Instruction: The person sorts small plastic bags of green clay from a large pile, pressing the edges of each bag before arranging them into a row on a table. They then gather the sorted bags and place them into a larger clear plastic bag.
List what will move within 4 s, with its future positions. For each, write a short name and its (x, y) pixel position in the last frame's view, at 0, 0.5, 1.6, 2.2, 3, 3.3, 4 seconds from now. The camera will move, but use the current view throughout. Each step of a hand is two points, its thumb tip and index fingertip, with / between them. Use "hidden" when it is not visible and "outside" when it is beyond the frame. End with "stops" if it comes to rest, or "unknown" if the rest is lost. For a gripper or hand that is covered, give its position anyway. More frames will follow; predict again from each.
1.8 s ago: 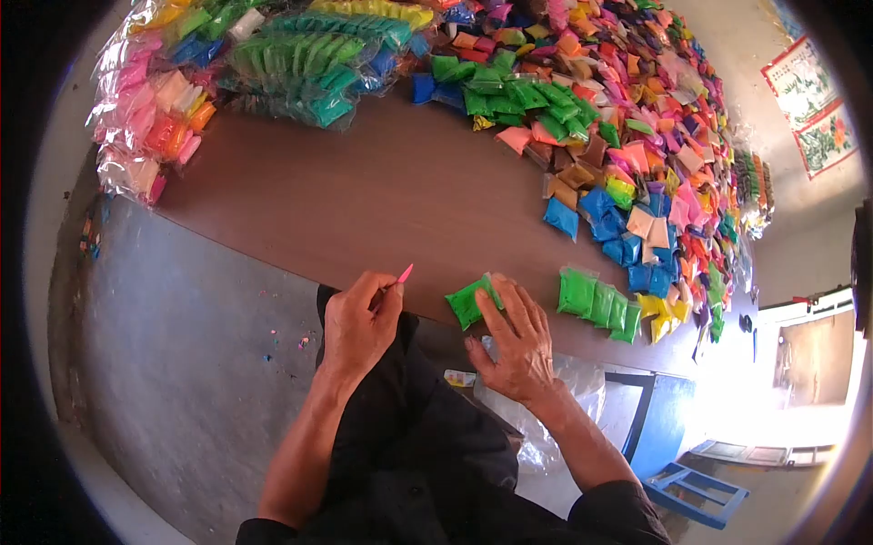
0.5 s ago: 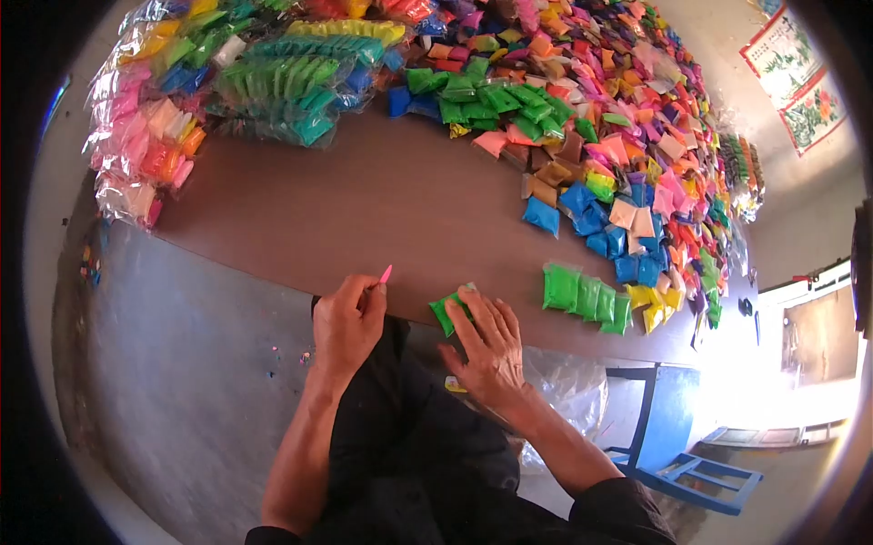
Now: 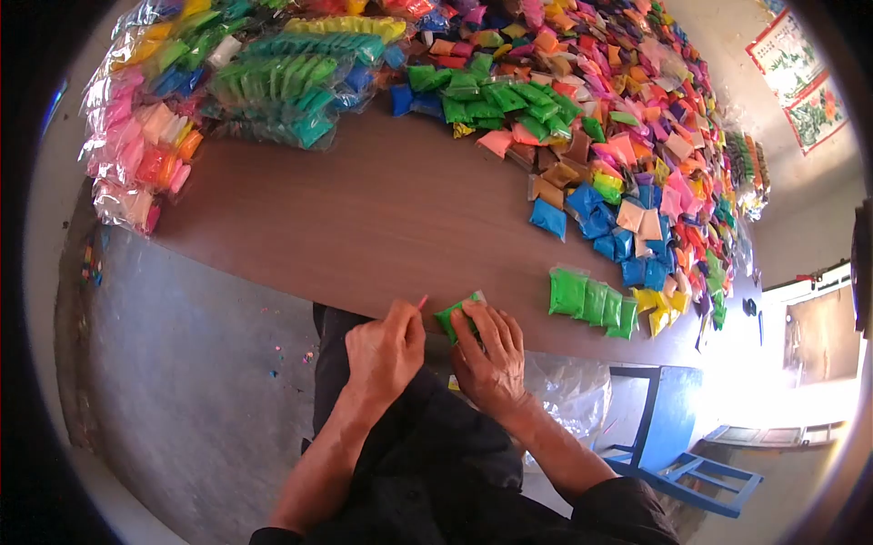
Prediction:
small pink pointed tool: (421, 302) (435, 307) (451, 317) (458, 329) (455, 322) (451, 318) (450, 299)
left hand: (415, 317)/(410, 316) (429, 323)/(422, 324) (440, 329)/(436, 332) (448, 343)/(443, 348) (441, 332)/(438, 334) (444, 328)/(437, 335) (445, 309)/(435, 317)

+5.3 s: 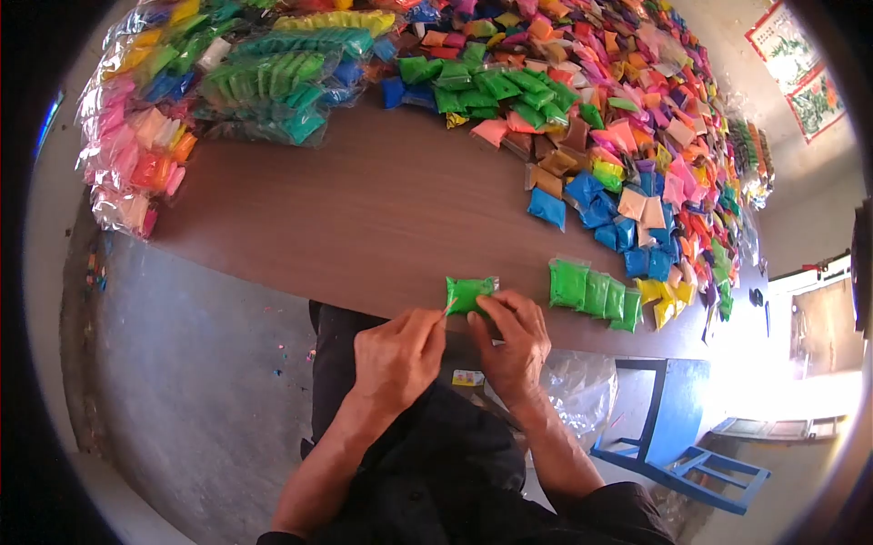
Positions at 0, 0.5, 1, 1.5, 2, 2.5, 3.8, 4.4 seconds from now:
small pink pointed tool: (449, 307) (458, 290) (473, 289) (422, 270) (367, 238) stops
small bag of green clay: (469, 294) (471, 292) (471, 290) (469, 290) (463, 289) (503, 275) hidden (529, 283)
left hand: (440, 322)/(435, 322) (449, 301)/(441, 305) (463, 299)/(452, 308) (414, 278)/(409, 281) (361, 249)/(358, 252) stops
right hand: (477, 314)/(486, 298) (478, 316)/(480, 300) (479, 316)/(481, 302) (480, 315)/(484, 301) (450, 309)/(466, 276) (507, 314)/(498, 278) (506, 296)/(508, 274) (544, 101)/(550, 76)

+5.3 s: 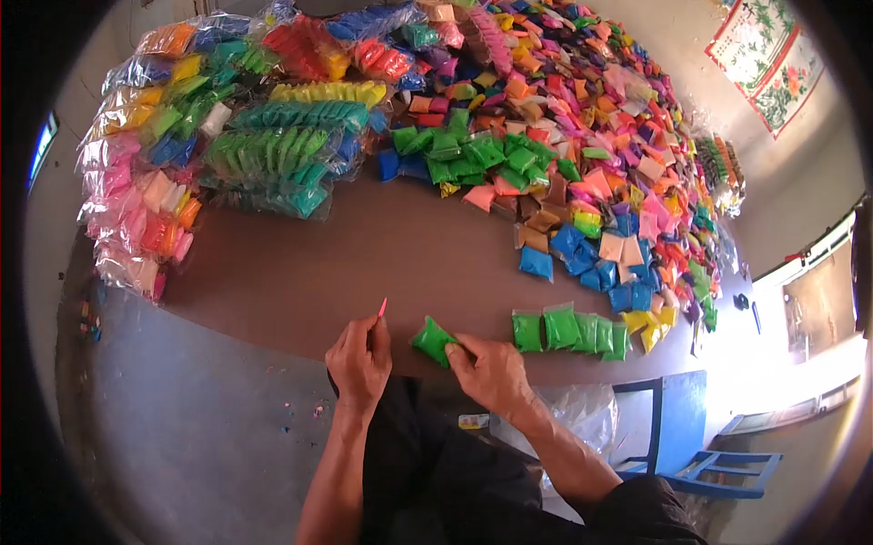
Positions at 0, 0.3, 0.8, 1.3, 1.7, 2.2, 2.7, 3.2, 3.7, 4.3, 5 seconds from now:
small pink pointed tool: (382, 308) (382, 308) (384, 310) (386, 312) (385, 312) (386, 314) (390, 316) (425, 350) (429, 336) (435, 320) (408, 341)
left hand: (378, 319)/(375, 324) (379, 319)/(375, 323) (382, 322)/(378, 325) (384, 322)/(381, 325) (383, 324)/(378, 327) (382, 326)/(378, 328) (387, 325)/(381, 326) (419, 358)/(415, 359) (427, 342)/(422, 347) (427, 324)/(419, 328) (400, 351)/(395, 355)
right hand: (452, 349)/(458, 350) (440, 365)/(443, 330) (430, 381)/(441, 336) (431, 388)/(442, 343) (430, 397)/(442, 343) (436, 407)/(445, 356) (436, 404)/(443, 355) (442, 389)/(442, 356) (445, 381)/(444, 351) stops

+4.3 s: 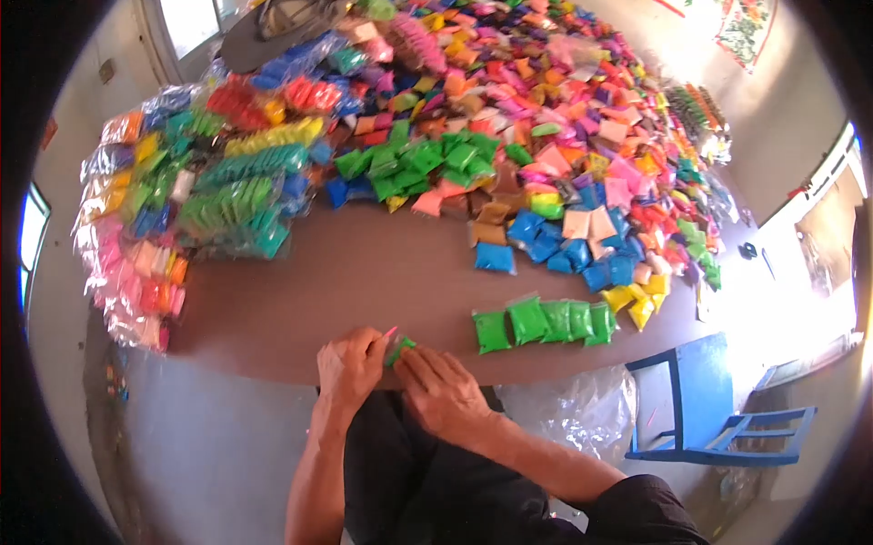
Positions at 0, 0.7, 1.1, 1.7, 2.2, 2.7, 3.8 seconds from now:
small pink pointed tool: (390, 332) (370, 356) (373, 358) (384, 364) (378, 372) (395, 373) (346, 350)
small bag of green clay: (401, 350) (401, 350) (406, 352) (408, 361) (407, 360) (406, 358) (494, 327)
left hand: (383, 338)/(376, 343) (364, 367)/(360, 370) (367, 368)/(362, 368) (382, 374)/(377, 378) (377, 383)/(374, 392) (391, 383)/(385, 387) (345, 359)/(340, 367)
right hand: (410, 392)/(403, 362) (410, 391)/(404, 363) (408, 392)/(408, 355) (421, 393)/(415, 362) (416, 392)/(415, 362) (416, 392)/(416, 364) (516, 354)/(510, 325)

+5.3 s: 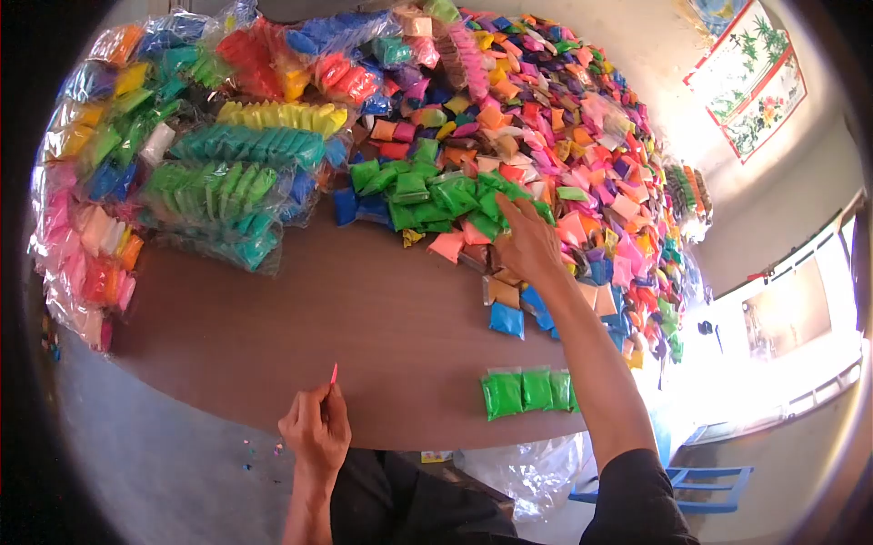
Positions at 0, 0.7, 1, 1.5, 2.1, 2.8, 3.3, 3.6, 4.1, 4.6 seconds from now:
small pink pointed tool: (334, 373) (333, 373) (332, 373) (332, 373) (332, 371) (349, 384) (409, 407) (409, 400) (412, 398) (426, 399)
small bag of green clay: hidden (478, 278) (385, 359) (373, 363) stops
small bag of green clay: hidden hidden (419, 372) (413, 420) (422, 410) (429, 414) stops
left hand: (331, 386)/(329, 393) (329, 387)/(327, 389) (328, 386)/(325, 391) (329, 386)/(328, 387) (331, 384)/(328, 386) (346, 399)/(341, 399) (400, 419)/(399, 415) (400, 407)/(397, 409) (406, 403)/(402, 407) (417, 403)/(408, 412)
right hand: (507, 234)/(507, 195) (503, 302)/(496, 278) (414, 387)/(406, 363) (414, 427)/(422, 411) (402, 432)/(414, 411) (418, 444)/(423, 421) (422, 432)/(421, 418) (422, 434)/(423, 418) (424, 433)/(432, 425) (428, 433)/(435, 424)

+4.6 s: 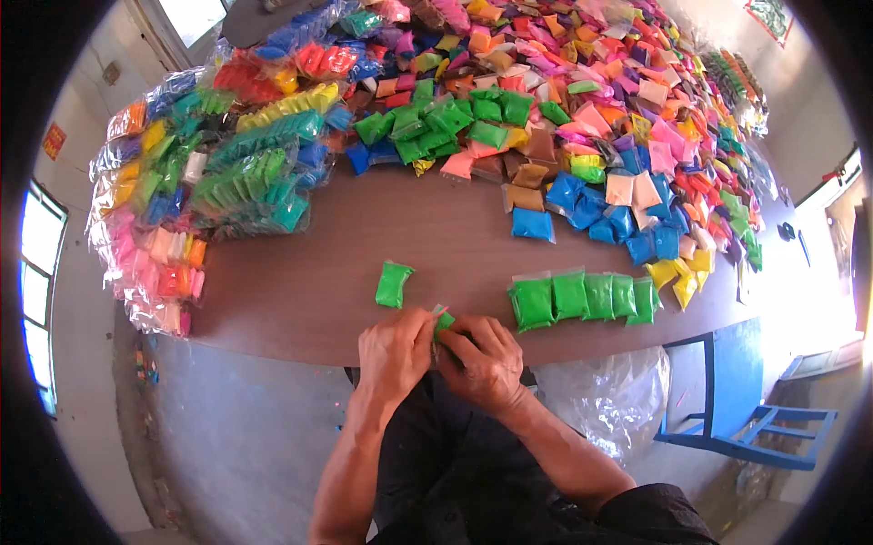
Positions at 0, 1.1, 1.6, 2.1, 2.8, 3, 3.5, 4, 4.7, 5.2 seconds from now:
small pink pointed tool: (441, 312) hidden hidden (410, 335) (416, 335) (418, 329) (423, 305) (433, 320) (420, 329) (373, 324)
left hand: (430, 316)/(424, 327) (431, 325)/(425, 333) (415, 329)/(414, 332) (397, 342)/(394, 349) (413, 348)/(412, 345) (408, 343)/(409, 337) (419, 313)/(418, 312) (422, 334)/(423, 329) (411, 343)/(409, 341) (368, 332)/(366, 329)
right hand: (445, 347)/(446, 336) (445, 349)/(446, 339) (443, 351)/(444, 341) (440, 347)/(447, 329) (446, 333)/(449, 321) (443, 338)/(444, 327) (446, 336)/(445, 328) (445, 336)/(446, 329) (443, 335)/(446, 329) (466, 339)/(470, 332)

